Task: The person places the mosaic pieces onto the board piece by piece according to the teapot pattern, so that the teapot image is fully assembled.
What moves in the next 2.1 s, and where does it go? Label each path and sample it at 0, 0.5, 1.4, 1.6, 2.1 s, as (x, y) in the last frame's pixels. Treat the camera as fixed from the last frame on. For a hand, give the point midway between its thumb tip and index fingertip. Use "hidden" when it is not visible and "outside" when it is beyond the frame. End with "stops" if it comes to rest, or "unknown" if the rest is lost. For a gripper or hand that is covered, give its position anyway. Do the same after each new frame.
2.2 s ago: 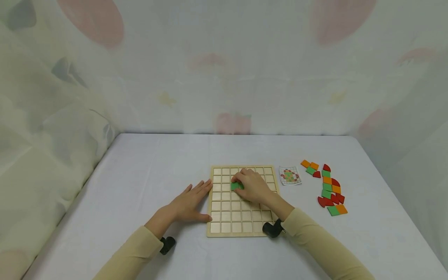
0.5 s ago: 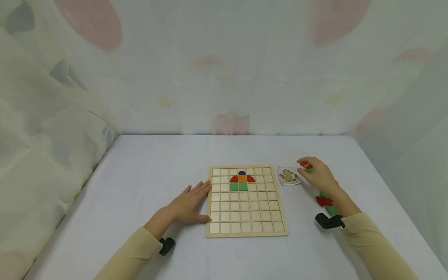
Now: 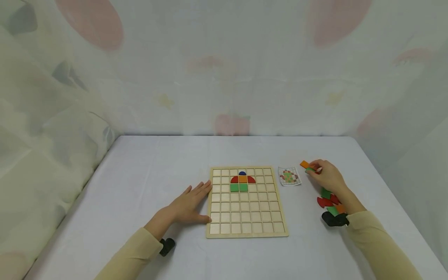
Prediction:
green square tile: (309, 170) (309, 170) (310, 170) (310, 170) (299, 170)
right hand: (305, 170) (307, 172) (307, 171) (307, 171) (295, 172)

